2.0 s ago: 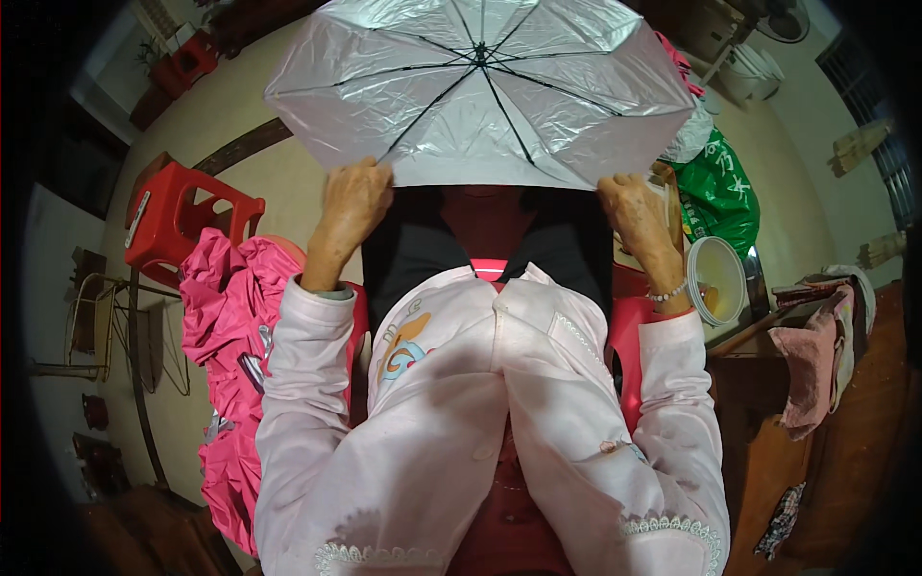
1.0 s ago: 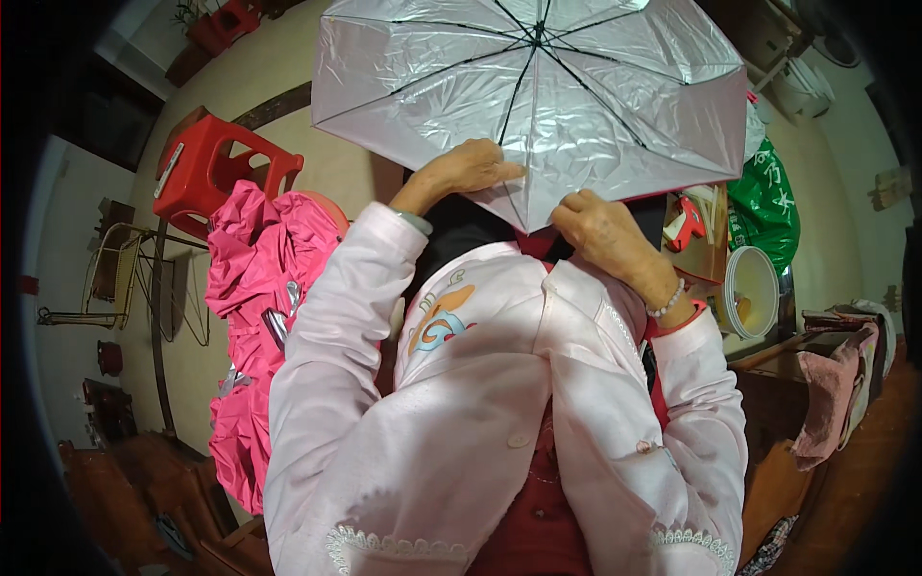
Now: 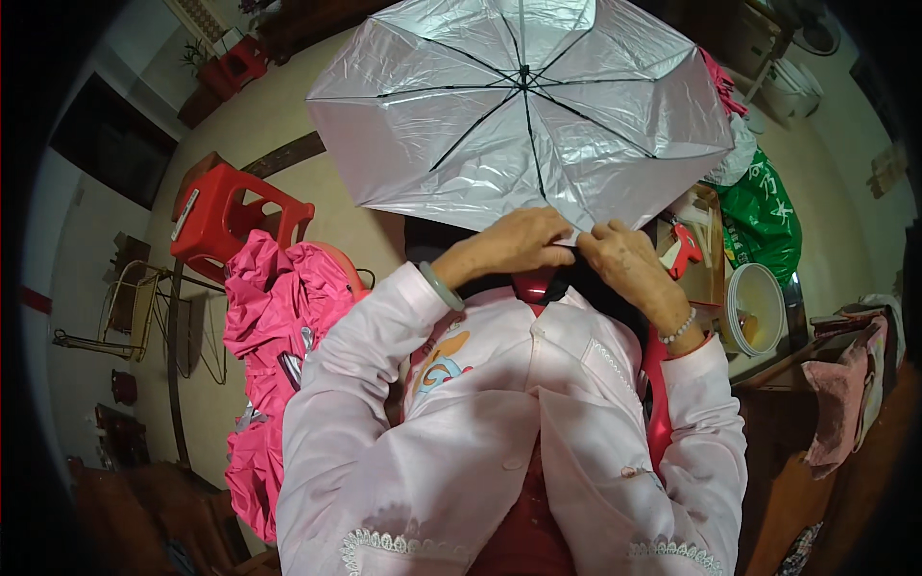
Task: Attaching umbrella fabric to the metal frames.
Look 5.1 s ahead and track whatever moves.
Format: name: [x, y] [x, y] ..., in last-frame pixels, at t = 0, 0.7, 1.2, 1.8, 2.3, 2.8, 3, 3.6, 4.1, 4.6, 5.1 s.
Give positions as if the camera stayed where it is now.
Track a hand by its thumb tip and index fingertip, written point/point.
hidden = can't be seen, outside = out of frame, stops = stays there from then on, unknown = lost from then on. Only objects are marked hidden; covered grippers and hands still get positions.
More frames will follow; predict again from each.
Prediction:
open umbrella with silver lining: [524, 82] [519, 84] [508, 83] [497, 95] [494, 99] [511, 92] [519, 90] [513, 90] [508, 102] [511, 101] [510, 88]
left hand: [569, 255]/[563, 239] [508, 249]/[509, 235] [445, 202]/[441, 206] [547, 244]/[539, 241] [543, 241]/[532, 240] [498, 211]/[490, 213] [476, 200]/[470, 203] [454, 185]/[450, 187] [528, 227]/[517, 229] [516, 221]/[508, 223] [473, 219]/[470, 218]
right hand: [595, 251]/[600, 249] [591, 242]/[593, 240] [648, 220]/[649, 222] [606, 229]/[608, 227] [601, 247]/[600, 233] [620, 212]/[626, 215] [631, 208]/[636, 211] [619, 223]/[625, 214] [586, 245]/[586, 239] [597, 237]/[599, 232] [612, 225]/[615, 224]

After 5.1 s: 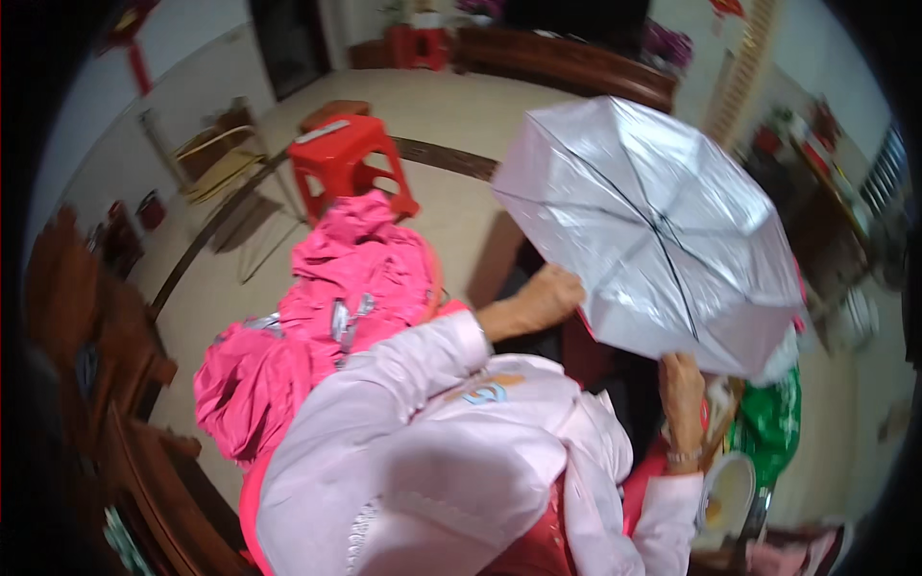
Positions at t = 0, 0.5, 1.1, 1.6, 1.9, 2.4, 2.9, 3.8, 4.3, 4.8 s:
open umbrella with silver lining: [655, 225] [672, 237] [675, 238] [668, 236] [666, 232] [667, 233] [654, 221] [667, 227] [663, 229] [653, 225]
left hand: [572, 302]/[572, 300] [580, 340]/[585, 334] [562, 320]/[568, 309] [567, 297]/[562, 289] [572, 297]/[557, 295] [580, 296]/[566, 287] [579, 306]/[571, 302] [586, 315]/[578, 309] [584, 314]/[577, 307] [579, 305]/[570, 300]
right hand: [666, 364]/[668, 364] [667, 374]/[668, 372] [725, 397]/[730, 387] [716, 398]/[720, 386] [704, 404]/[709, 390] [705, 407]/[705, 391] [701, 400]/[701, 388] [695, 414]/[704, 396] [701, 409]/[705, 390] [724, 420]/[742, 407]

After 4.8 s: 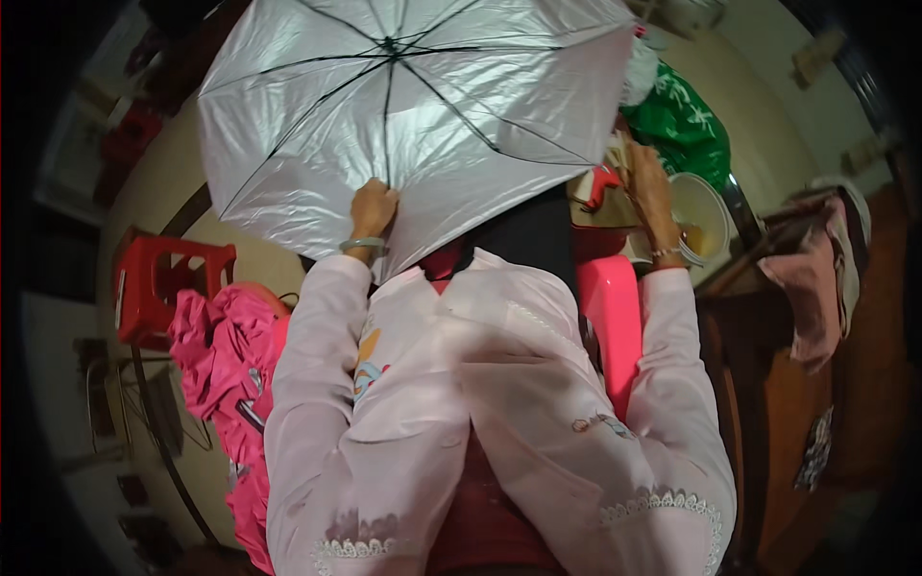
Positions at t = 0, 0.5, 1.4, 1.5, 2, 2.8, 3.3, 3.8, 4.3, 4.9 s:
open umbrella with silver lining: [392, 60] [402, 57] [402, 55] [397, 54] [401, 54] [407, 48] [399, 52] [406, 77] [410, 81] [408, 73]
red tagging gun with white trigger: [599, 186] [611, 180] [696, 115] [687, 98] [367, 114] [413, 154] [407, 154] [432, 163] [430, 174] [426, 183]
left hand: [392, 190]/[383, 193] [395, 190]/[385, 191] [389, 188]/[378, 191] [384, 187]/[374, 191] [384, 185]/[376, 180] [382, 182]/[380, 190] [376, 186]/[379, 190] [393, 190]/[401, 190] [396, 186]/[404, 188] [401, 185]/[406, 183]
right hand: [630, 166]/[638, 141] [589, 191]/[606, 177] [675, 113]/[697, 122] [694, 58]/[682, 80] [359, 127]/[368, 132] [406, 171]/[407, 171] [404, 174]/[405, 176] [419, 176]/[416, 175] [420, 181]/[419, 186] [417, 190]/[414, 193]

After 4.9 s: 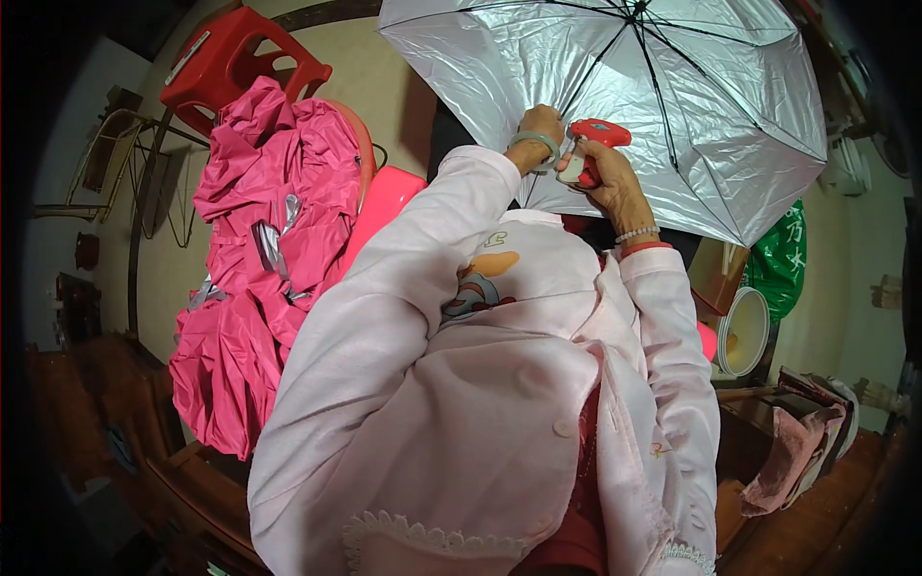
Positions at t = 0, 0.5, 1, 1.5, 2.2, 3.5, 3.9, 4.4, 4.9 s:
open umbrella with silver lining: [631, 40] [631, 43] [626, 41] [628, 42] [629, 46] [624, 53] [621, 58] [617, 63] [612, 68]
left hand: [553, 122]/[557, 122] [555, 136]/[555, 132] [547, 126]/[543, 136] [559, 123]/[559, 134] [560, 121]/[558, 130] stops

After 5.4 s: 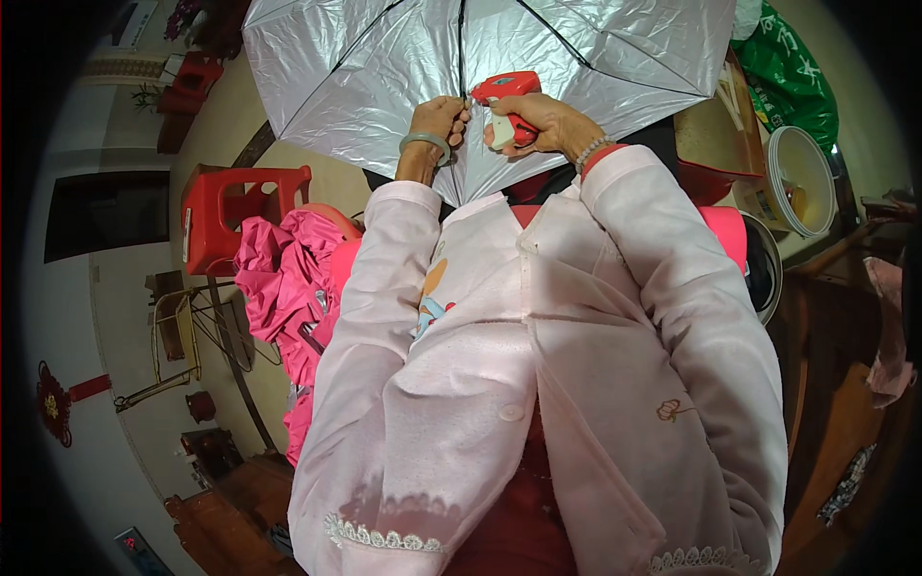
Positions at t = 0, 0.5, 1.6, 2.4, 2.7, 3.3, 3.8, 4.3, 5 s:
open umbrella with silver lining: [470, 22] [472, 18] [473, 14] outside outside outside outside stops
red tagging gun with white trigger: [507, 98] [507, 96] [506, 97] [512, 93] [507, 99] [506, 100] [510, 99] [508, 95] [528, 22]
left hand: [461, 101]/[468, 107] [462, 102]/[469, 106] [464, 101]/[469, 110] [475, 99]/[485, 106] [484, 102]/[486, 103] [482, 99]/[486, 105] [480, 100]/[484, 106] [480, 101]/[482, 106] [432, 94]/[433, 93]
right hand: [492, 110]/[488, 113] [495, 106]/[490, 110] [493, 103]/[488, 110] [505, 101]/[498, 106] [503, 106]/[497, 113] [500, 107]/[493, 111] [502, 108]/[493, 110] [499, 111]/[494, 112] [540, 47]/[546, 35]

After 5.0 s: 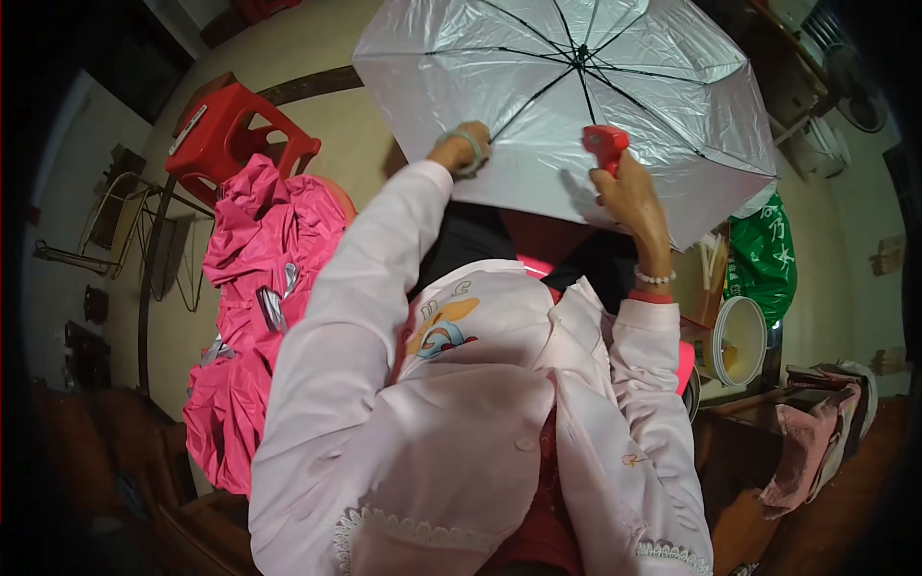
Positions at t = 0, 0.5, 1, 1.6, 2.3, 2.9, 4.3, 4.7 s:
open umbrella with silver lining: [579, 65] [559, 67] [564, 65] [564, 58] [562, 61] [562, 70] [559, 74] [558, 78]
red tagging gun with white trigger: [605, 147] [604, 159] [635, 167] [623, 182] [587, 170] [555, 177] [553, 189] [554, 189]
left hand: [483, 152]/[482, 151] [427, 112]/[421, 112] [492, 156]/[487, 154] [520, 178]/[508, 177] [519, 171]/[514, 171] [513, 171]/[520, 176] stops
right hand: [603, 170]/[610, 163] [601, 178]/[605, 178] [619, 179]/[617, 179] [610, 184]/[608, 182] [576, 172]/[571, 175] [541, 184]/[537, 182] stops

